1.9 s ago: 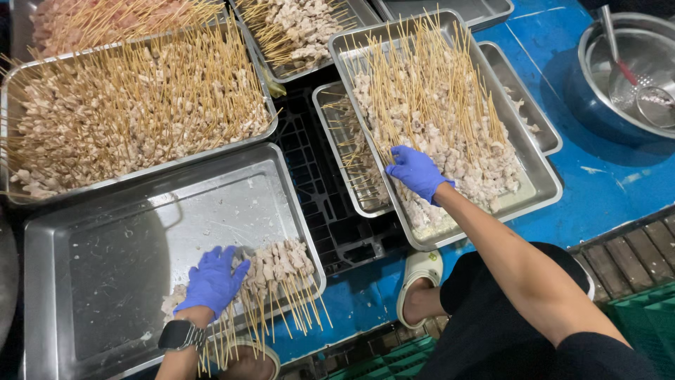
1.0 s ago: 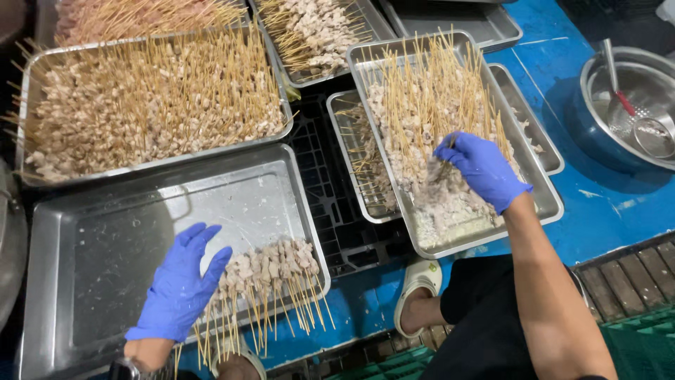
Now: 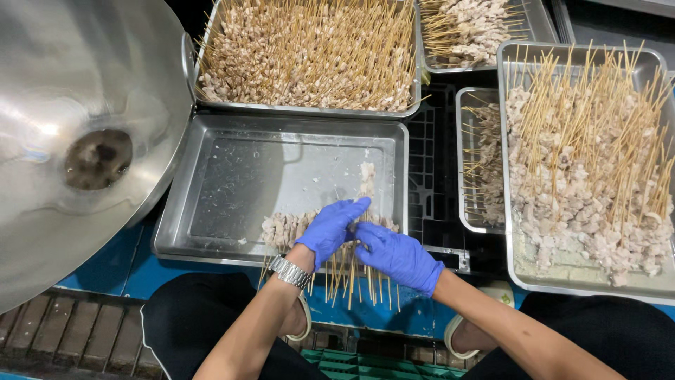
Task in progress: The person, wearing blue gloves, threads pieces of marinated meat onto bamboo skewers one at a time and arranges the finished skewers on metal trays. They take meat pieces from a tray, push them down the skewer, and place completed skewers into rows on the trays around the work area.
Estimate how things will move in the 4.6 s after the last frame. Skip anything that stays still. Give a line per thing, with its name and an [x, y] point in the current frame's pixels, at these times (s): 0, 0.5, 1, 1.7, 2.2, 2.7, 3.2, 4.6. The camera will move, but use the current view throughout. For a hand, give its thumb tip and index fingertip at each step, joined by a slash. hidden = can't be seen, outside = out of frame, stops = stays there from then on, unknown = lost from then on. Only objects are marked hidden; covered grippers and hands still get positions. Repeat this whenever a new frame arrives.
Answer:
small bunch of meat skewers: [365, 195] [361, 183] [376, 188] [386, 189] [390, 193] [383, 188] [382, 190] [370, 190]
left hand: [360, 205]/[366, 208] [355, 193]/[357, 188] [378, 210]/[366, 190] [383, 217]/[372, 185] [377, 209]/[383, 194] [377, 208]/[373, 178] [379, 206]/[383, 187] [384, 211]/[385, 195]
right hand: [371, 254]/[357, 248] [375, 250]/[351, 240] [385, 194]/[383, 185] [397, 194]/[391, 179] [403, 185]/[393, 172] [388, 206]/[387, 187] [384, 212]/[379, 199] [394, 194]/[385, 179]

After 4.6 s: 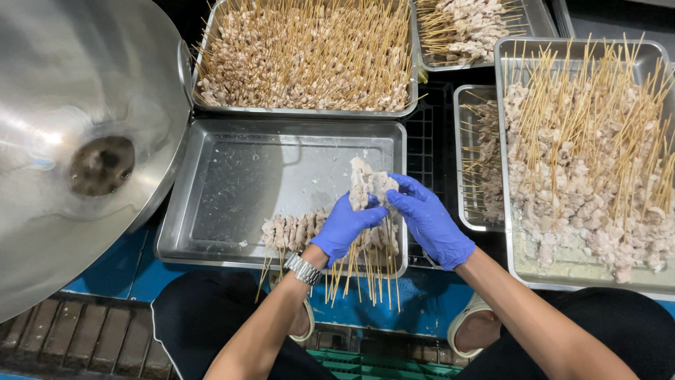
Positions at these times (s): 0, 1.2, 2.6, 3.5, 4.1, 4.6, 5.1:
small bunch of meat skewers: [369, 190] [356, 182] [367, 181] [367, 177] [388, 192] [379, 196] [376, 194]
left hand: [384, 211]/[384, 195] [371, 202]/[365, 195] [370, 196]/[366, 181] [362, 190]/[359, 176] [384, 199]/[380, 175] [375, 191]/[376, 185] [370, 185]/[368, 177]
right hand: [393, 194]/[384, 179] [391, 201]/[388, 204] [379, 213]/[377, 212] [387, 207]/[382, 205] [392, 194]/[389, 186] [380, 201]/[381, 195] [376, 200]/[377, 191]

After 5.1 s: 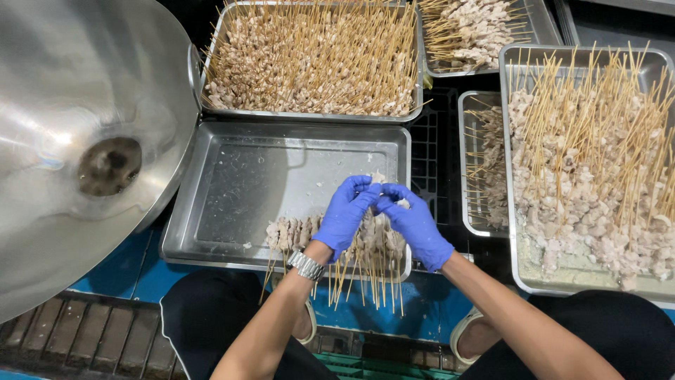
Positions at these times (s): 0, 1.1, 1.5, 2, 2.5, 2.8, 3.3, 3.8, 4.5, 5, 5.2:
small bunch of meat skewers: [380, 197] [391, 205] [377, 200] [375, 191] [376, 186] [376, 178] [323, 167] [242, 233] [252, 234] stops
left hand: [374, 188]/[372, 181] [385, 200]/[390, 189] [360, 191]/[353, 182] [371, 184]/[362, 182] [376, 187]/[370, 194] [382, 186]/[379, 189] [336, 174]/[345, 179] [260, 247]/[255, 250] [253, 241]/[245, 241] [257, 248]/[248, 247] [254, 228]/[244, 230]
right hand: [380, 203]/[380, 195] [398, 189]/[390, 191] [396, 186]/[398, 191] [374, 169]/[394, 148] [377, 197]/[391, 184] [377, 190]/[391, 172] [334, 191]/[336, 171] [332, 214]/[332, 207] [367, 244]/[375, 233] [364, 237]/[368, 224] [363, 237]/[367, 224]

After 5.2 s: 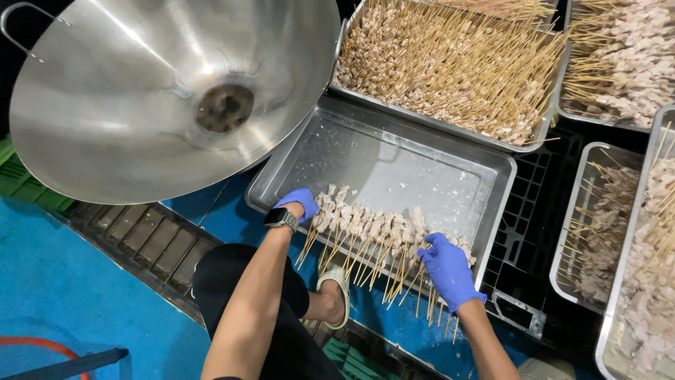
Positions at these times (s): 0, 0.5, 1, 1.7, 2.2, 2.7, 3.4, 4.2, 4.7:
large rectangular steel tray: [384, 194] [384, 194] [384, 194] [384, 194] [378, 191] [398, 201] [422, 203] stops
small bunch of meat skewers: [326, 208] [330, 212] [338, 215] [366, 233] stops
left hand: [318, 205]/[308, 203] [342, 188]/[339, 189] [353, 194]/[350, 196] [375, 206]/[375, 194] [268, 178]/[245, 182] [287, 198]/[276, 205] [336, 197]/[325, 186] [352, 220]/[347, 218] [379, 223]/[381, 218]
right hand: [420, 251]/[428, 240] [421, 254]/[427, 243] [405, 245]/[403, 245] [392, 271]/[394, 254] [470, 267]/[472, 269] [498, 285]/[503, 291] [519, 288]/[522, 274] [512, 279]/[521, 264] [511, 275]/[521, 259]

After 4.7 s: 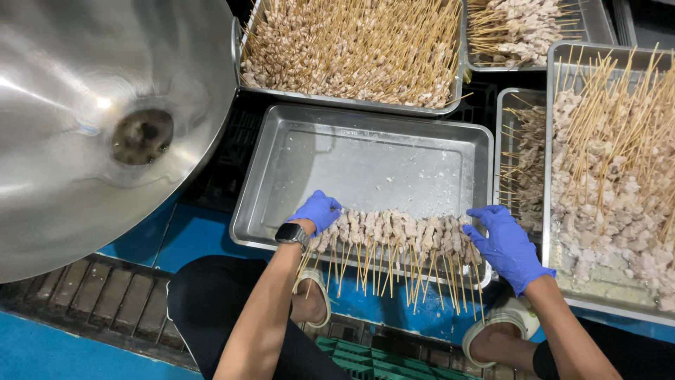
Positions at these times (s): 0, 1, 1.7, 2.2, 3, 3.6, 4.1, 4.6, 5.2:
small bunch of meat skewers: hidden hidden [630, 253] [636, 254] [660, 215] [527, 170] [405, 182] [423, 195] [440, 210]
left hand: [339, 212]/[339, 207] [322, 211]/[313, 189] [324, 209]/[317, 185] [323, 208]/[315, 186] [341, 200]/[334, 178] [380, 179]/[395, 189] [403, 190]/[407, 184] [419, 209]/[416, 191] [419, 199]/[428, 195]
right hand: [465, 230]/[471, 212] [668, 217]/outside [627, 218]/[646, 224] [638, 223]/[645, 232] outside [545, 187]/[547, 181] [421, 254]/[398, 241] [437, 205]/[438, 188] [447, 206]/[428, 200]

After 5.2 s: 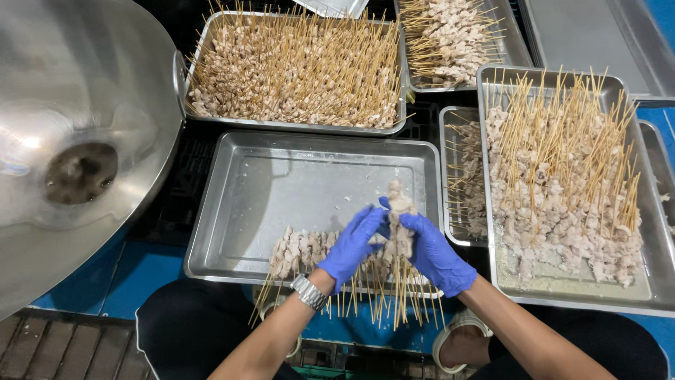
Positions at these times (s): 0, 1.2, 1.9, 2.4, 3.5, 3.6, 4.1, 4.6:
small bunch of meat skewers: [399, 224] [377, 219] [363, 213] [369, 218] [359, 207] [352, 204] [370, 213] [374, 211]
left hand: [378, 215]/[386, 210] [378, 220]/[384, 220] [362, 209]/[359, 204] [367, 217]/[366, 213] [366, 216]/[359, 199] [360, 213]/[356, 199] [375, 221]/[370, 214] [371, 217]/[369, 202]
right hand: [404, 219]/[387, 214] [383, 227]/[386, 219] [409, 222]/[408, 207] [405, 222]/[414, 220] [397, 227]/[397, 215] [401, 232]/[404, 219] [382, 236]/[383, 231] [382, 233]/[384, 219]

